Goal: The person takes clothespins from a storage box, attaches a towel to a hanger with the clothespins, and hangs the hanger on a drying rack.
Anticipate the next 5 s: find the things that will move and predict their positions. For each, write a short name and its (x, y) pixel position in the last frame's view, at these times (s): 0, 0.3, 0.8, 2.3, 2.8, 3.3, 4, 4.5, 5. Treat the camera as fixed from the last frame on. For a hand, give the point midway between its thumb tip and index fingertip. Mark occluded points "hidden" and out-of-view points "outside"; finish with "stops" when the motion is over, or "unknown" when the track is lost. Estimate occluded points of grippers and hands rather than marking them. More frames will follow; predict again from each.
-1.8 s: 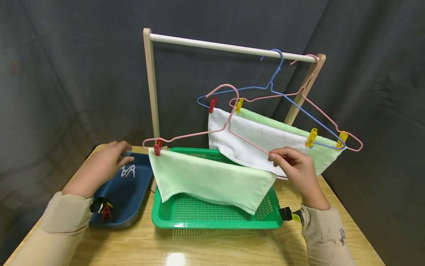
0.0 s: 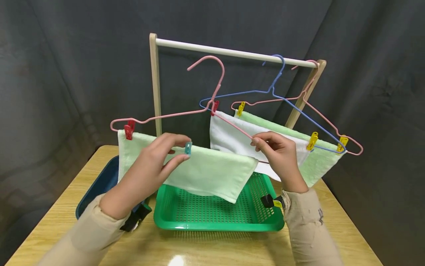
pink wire hanger: (211, 109) (208, 109) (206, 111) (203, 112) (202, 112) (204, 112) (201, 114) stops
light green towel: (188, 168) (185, 168) (182, 168) (179, 165) (180, 165) (179, 164) (178, 166) stops
red clothespin: (129, 130) (126, 130) (124, 131) (123, 131) (124, 131) (124, 128) (122, 131) (123, 136) (122, 137)
light blue clothespin: (188, 148) (205, 146) (222, 147) (235, 155) (237, 157) stops
left hand: (190, 150) (206, 148) (223, 148) (241, 151) (244, 153) stops
right hand: (257, 140) (255, 140) (252, 141) (248, 142) stops

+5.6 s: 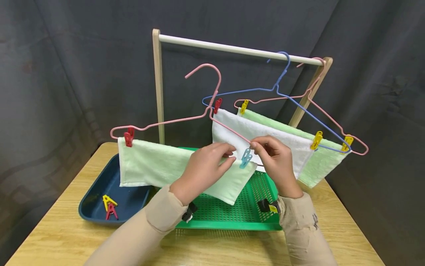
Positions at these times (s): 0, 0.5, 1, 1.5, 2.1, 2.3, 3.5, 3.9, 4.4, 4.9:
pink wire hanger: (209, 115) (214, 114) (222, 110) (233, 108) (242, 110) (242, 111) (250, 99) (254, 90) (259, 81) (255, 80)
light green towel: (185, 168) (191, 168) (198, 165) (207, 161) (215, 164) (217, 163) (225, 152) (228, 144) (232, 136) (231, 135)
red clothespin: (129, 137) (137, 134) (145, 128) (155, 122) (166, 123) (169, 122) (182, 106) (188, 96) (193, 86) (194, 87)
light blue clothespin: (246, 158) (250, 158) (257, 156) (265, 155) (272, 159) (272, 159) (277, 150) (279, 143) (281, 137) (276, 134)
left hand: (238, 156) (221, 155) (193, 158) (172, 161) (169, 169) (171, 171) (171, 174) stops
right hand: (254, 145) (259, 145) (268, 142) (275, 141) (285, 145) (286, 145) (293, 135) (295, 128) (297, 120) (293, 116)

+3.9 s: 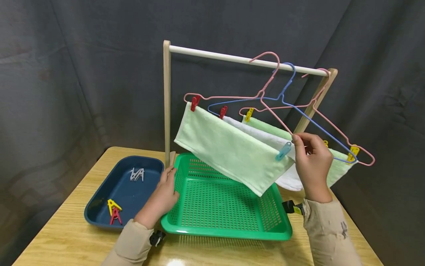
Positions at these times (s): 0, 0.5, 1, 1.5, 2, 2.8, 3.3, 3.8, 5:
pink wire hanger: (260, 98) (265, 89) (261, 88) (254, 93) (250, 97) (252, 98) stops
light green towel: (233, 150) (237, 142) (237, 142) (234, 145) stops
red clothespin: (195, 103) (200, 94) (202, 94) (198, 100) (195, 105) (198, 103) stops
light blue clothespin: (284, 151) (286, 144) (282, 142) (278, 143) stops
right hand: (300, 136) (303, 128) (299, 124) (292, 126) (288, 129) (288, 131) (289, 133) (292, 138) (314, 165)

